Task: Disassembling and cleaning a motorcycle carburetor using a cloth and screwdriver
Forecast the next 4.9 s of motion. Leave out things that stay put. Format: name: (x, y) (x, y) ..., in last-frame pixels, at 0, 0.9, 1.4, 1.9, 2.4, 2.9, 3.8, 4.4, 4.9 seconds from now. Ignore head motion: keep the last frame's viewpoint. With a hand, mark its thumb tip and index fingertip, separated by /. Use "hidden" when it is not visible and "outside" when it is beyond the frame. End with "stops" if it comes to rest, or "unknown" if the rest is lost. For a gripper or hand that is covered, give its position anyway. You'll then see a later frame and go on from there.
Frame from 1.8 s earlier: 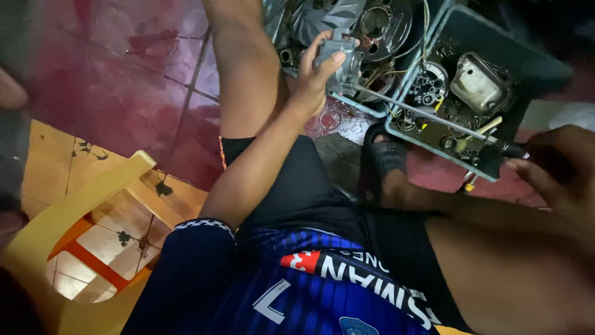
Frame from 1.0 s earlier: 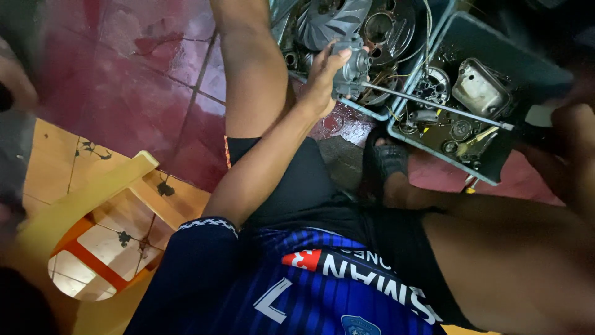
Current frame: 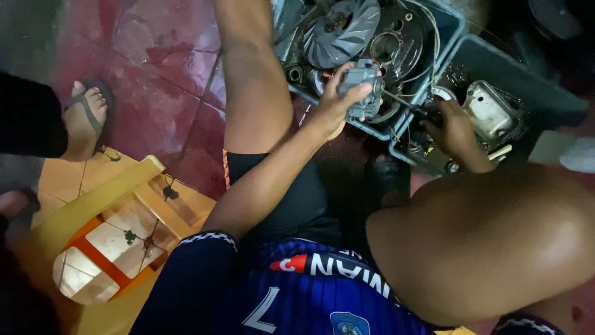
grey metal carburetor: (363, 90) (414, 123) (407, 131) (404, 129) (401, 128) (400, 126) (400, 125) stops
left hand: (365, 87)/(364, 68) (429, 142)/(417, 94) (420, 149)/(414, 104) (418, 148)/(411, 109) (416, 142)/(406, 103) (415, 138)/(405, 100) (412, 136)/(406, 99) (413, 138)/(404, 98) (412, 135)/(401, 96)
right hand: (425, 124)/(431, 105) (430, 168)/(441, 163) (423, 160)/(425, 170) (416, 160)/(421, 167) (417, 157)/(421, 156) (414, 161)/(421, 156) (420, 152)/(422, 157) (419, 154)/(422, 160) (415, 155)/(418, 155)

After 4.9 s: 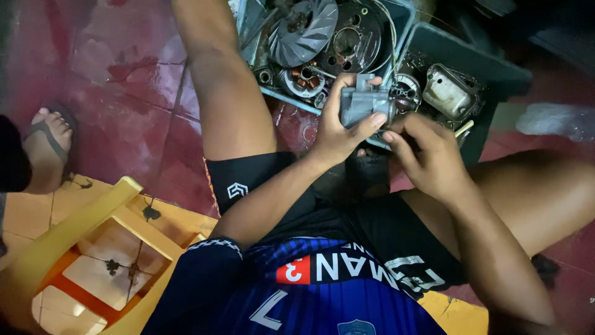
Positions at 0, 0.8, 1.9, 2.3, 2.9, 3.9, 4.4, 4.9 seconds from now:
grey metal carburetor: (365, 105) (365, 105) (367, 104) (368, 103) (370, 106) (371, 103) (377, 115) (377, 119)
small metal screw: hidden hidden hidden (386, 129) (388, 134) (407, 121) (409, 113) (410, 114)
left hand: (381, 115)/(366, 81) (380, 115)/(367, 82) (384, 115)/(369, 82) (383, 114)/(368, 81) (385, 112)/(374, 84) (389, 115)/(377, 82) (390, 124)/(382, 91) (388, 123)/(384, 96)
right hand: (386, 134)/(389, 134) (386, 133)/(389, 134) (392, 130)/(392, 135) (387, 134)/(390, 128) (389, 143)/(399, 125) (414, 126)/(415, 123) (418, 115)/(417, 114) (409, 118)/(415, 117)

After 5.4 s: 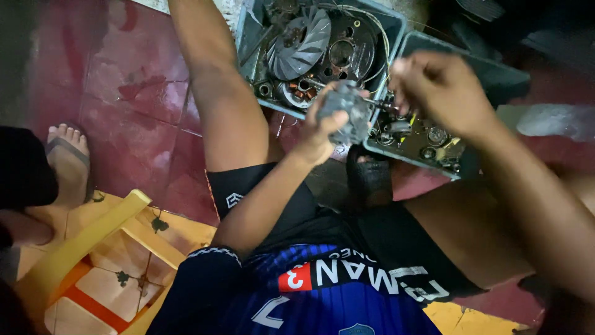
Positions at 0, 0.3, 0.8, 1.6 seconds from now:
grey metal carburetor: (345, 114) (323, 105) (329, 110) (325, 113)
long screwdriver with dark handle: (381, 105) (383, 105) (446, 85) (463, 155)
left hand: (347, 118)/(350, 90) (318, 107)/(324, 83) (327, 109)/(333, 87) (323, 111)/(334, 83)
right hand: (391, 73)/(395, 94) (387, 116)/(399, 106) (469, 114)/(463, 113) (522, 192)/(514, 165)

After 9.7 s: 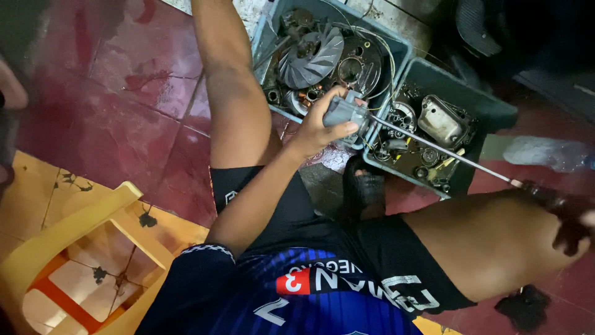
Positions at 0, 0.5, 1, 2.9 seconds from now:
grey metal carburetor: (347, 116) (345, 113) (344, 123) (359, 138)
long screwdriver with dark handle: hidden hidden (475, 178) (510, 206)
left hand: (356, 126)/(356, 102) (354, 121)/(353, 99) (353, 128)/(351, 106) (373, 162)/(364, 123)

